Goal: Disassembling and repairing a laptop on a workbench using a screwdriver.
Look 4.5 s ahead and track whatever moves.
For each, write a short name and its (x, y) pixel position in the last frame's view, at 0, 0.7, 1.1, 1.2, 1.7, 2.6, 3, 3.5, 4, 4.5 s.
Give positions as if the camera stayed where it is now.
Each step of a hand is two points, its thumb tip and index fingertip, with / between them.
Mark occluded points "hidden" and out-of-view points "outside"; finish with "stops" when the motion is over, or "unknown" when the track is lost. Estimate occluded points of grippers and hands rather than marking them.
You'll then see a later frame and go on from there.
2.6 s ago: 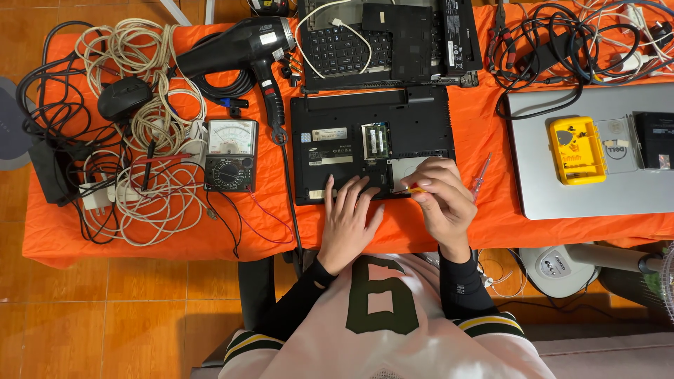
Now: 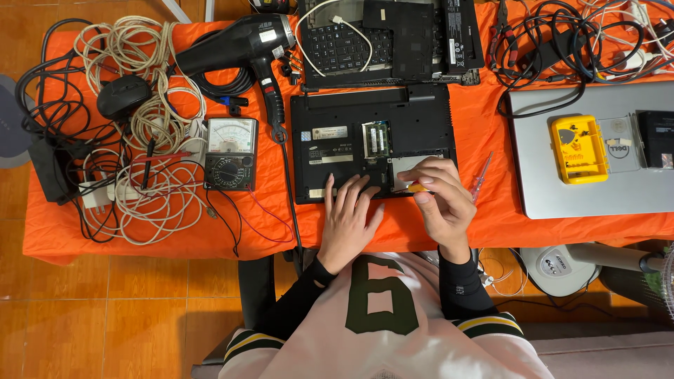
long screwdriver with yellow and red handle: (415, 188) (413, 184) (420, 180) (422, 179) (465, 167) (575, 154) (603, 136) (585, 126) (590, 133) (601, 136)
left hand: (381, 207)/(373, 189) (380, 207)/(373, 189) (380, 210)/(370, 189) (379, 208)/(364, 186) (374, 206)/(355, 184) (373, 212)/(363, 192) stops
right hand: (413, 194)/(417, 176) (407, 192)/(417, 176) (419, 184)/(427, 165) (420, 181)/(431, 161) (478, 169)/(506, 150) (617, 158)/(641, 141) (652, 141)/(641, 135) (630, 124)/(640, 112) (633, 130)/(644, 118) (651, 134)/(664, 123)

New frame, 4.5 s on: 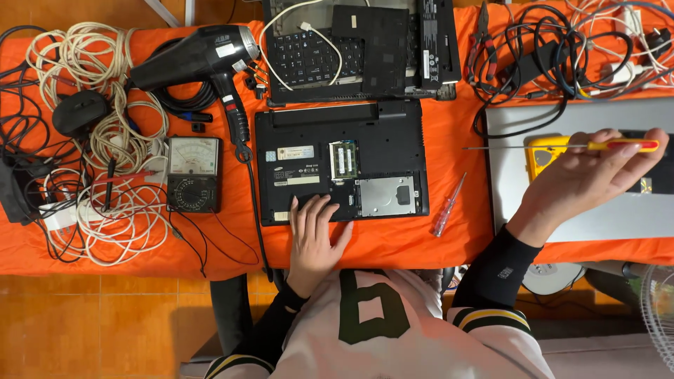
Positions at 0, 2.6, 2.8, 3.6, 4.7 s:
long screwdriver with yellow and red handle: (584, 145) hidden (598, 213) (611, 213) (623, 220)
left hand: (348, 223)/(333, 206) (321, 214)/(315, 207) (320, 214)/(312, 209) (319, 219)/(311, 213) (312, 222)/(307, 216)

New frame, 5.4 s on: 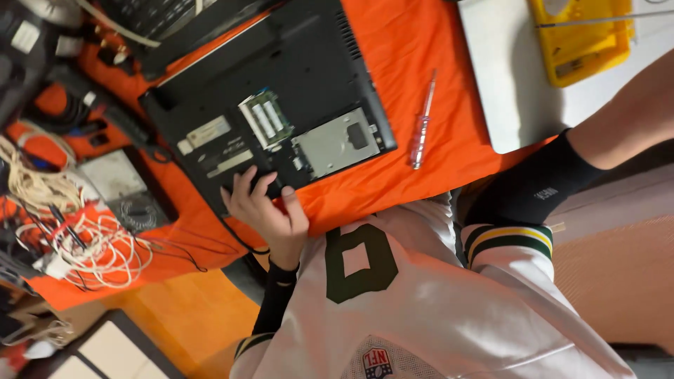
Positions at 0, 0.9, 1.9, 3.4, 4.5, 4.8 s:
long screwdriver with yellow and red handle: (616, 18) outside (315, 61) (252, 116) (200, 194) (190, 200)
left hand: (280, 186)/(270, 174) (292, 181)/(238, 184) (291, 183)/(240, 186) (289, 179)/(241, 182) (303, 180)/(252, 178) (302, 182)/(250, 181)
right hand: (663, 9)/(661, 3) outside (335, 39)/(330, 12) (262, 114)/(252, 88) (212, 193)/(188, 208) (202, 210)/(178, 210)

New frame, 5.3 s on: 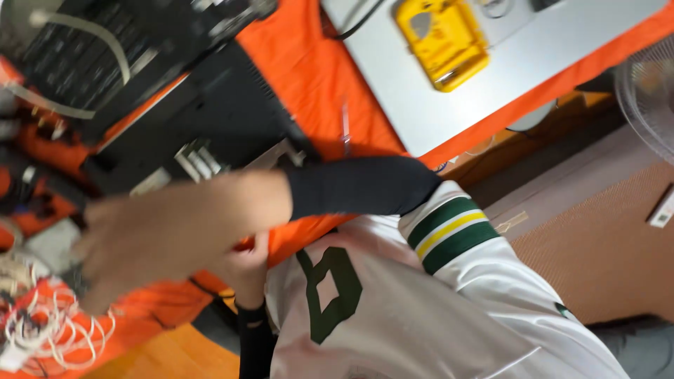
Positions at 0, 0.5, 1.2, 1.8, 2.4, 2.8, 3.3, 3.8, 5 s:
long screwdriver with yellow and red handle: hidden hidden hidden (170, 178) (169, 192) (169, 200) (168, 211) (164, 227) (161, 205)
left hand: (258, 225)/(239, 220) (289, 277)/(288, 285) (251, 199)/(240, 192) (85, 101)/(56, 84) (94, 121)/(87, 114) (125, 112)/(121, 109) (86, 125)/(69, 101) (49, 122)/(48, 102) (58, 109)/(64, 88)
right hand: (155, 285)/(122, 286) (122, 293)/(117, 277) (142, 260)/(134, 253) (186, 189)/(154, 203) (212, 159)/(165, 204) (190, 211)/(149, 214) (196, 227)/(151, 226) (182, 237)/(135, 245) (184, 224)/(125, 224)

